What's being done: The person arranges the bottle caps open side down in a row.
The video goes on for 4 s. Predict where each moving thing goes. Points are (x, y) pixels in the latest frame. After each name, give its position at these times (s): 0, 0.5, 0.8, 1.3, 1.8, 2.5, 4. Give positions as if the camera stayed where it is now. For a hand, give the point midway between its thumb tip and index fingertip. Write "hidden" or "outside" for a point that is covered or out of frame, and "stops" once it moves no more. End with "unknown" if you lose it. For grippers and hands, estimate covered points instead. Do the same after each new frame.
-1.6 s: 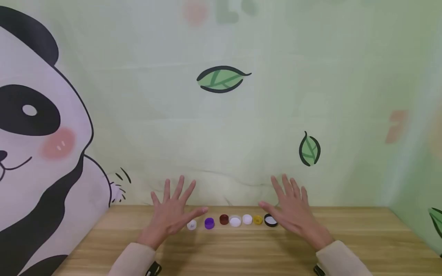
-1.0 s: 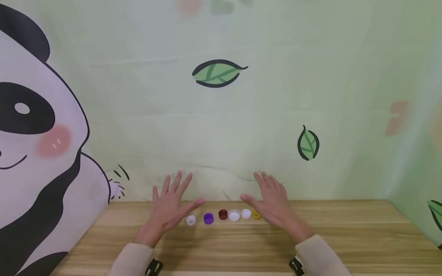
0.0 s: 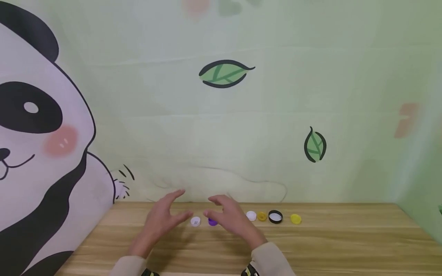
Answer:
white bottle cap with square code: (195, 222) (195, 222) (195, 222) (195, 222) (195, 222) (189, 217) (180, 229)
left hand: (189, 195) (188, 199) (190, 204) (192, 212) (194, 215) (189, 211) (181, 223)
right hand: (206, 199) (196, 203) (195, 207) (197, 210) (197, 215) (191, 211) (182, 225)

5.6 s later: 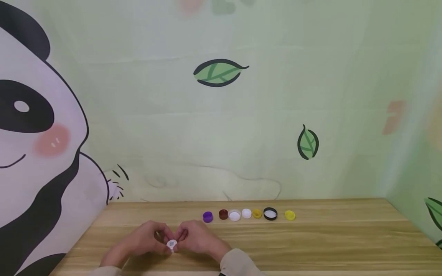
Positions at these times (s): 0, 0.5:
left hand: (173, 238) (175, 226)
right hand: (177, 238) (178, 225)

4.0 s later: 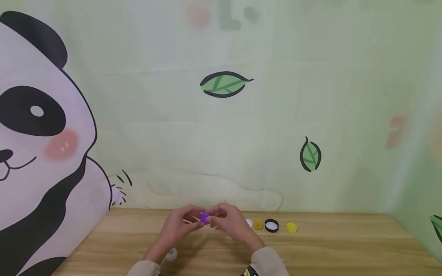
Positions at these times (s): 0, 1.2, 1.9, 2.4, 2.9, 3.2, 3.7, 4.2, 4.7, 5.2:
purple bottle cap: (205, 219) (196, 231) (189, 244) (186, 250) (186, 253) stops
left hand: (205, 211) (196, 227) (189, 238) (186, 243) (185, 246) (187, 243) (199, 218) (213, 209) (217, 212) (220, 218)
right hand: (207, 210) (197, 226) (191, 238) (190, 242) (190, 244) (190, 243) (207, 218) (219, 211) (220, 215) (221, 220)

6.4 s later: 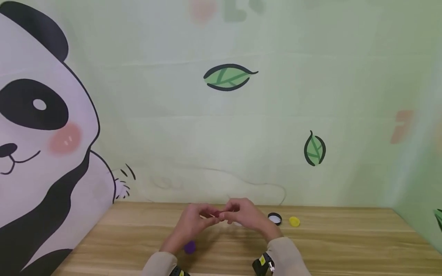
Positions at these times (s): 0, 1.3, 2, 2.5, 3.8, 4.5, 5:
dark red bottle cap: (219, 215) (211, 229) (207, 240) (207, 243) stops
left hand: (219, 210) (209, 224) (205, 234) (205, 236) (225, 211) (233, 210) (234, 215)
right hand: (219, 209) (212, 224) (208, 233) (208, 235) (227, 207) (235, 211) (237, 215)

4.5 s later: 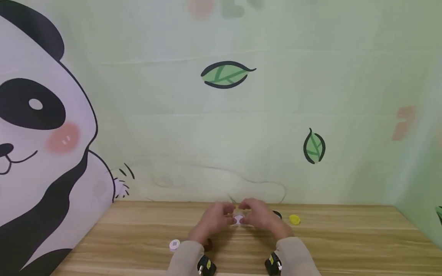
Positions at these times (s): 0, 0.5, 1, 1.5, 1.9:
wide plain white bottle cap: (239, 219) (239, 218) (237, 213) (232, 211) (233, 213)

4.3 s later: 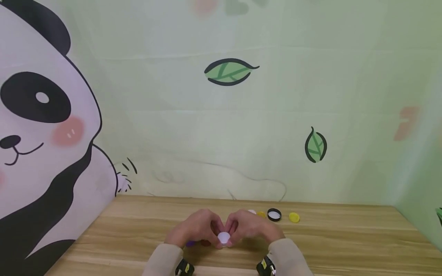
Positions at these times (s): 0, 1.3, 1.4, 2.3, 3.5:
left hand: (220, 233) (226, 214) (228, 210) (241, 199) (243, 203)
right hand: (224, 231) (229, 206) (231, 204) (245, 202) (243, 204)

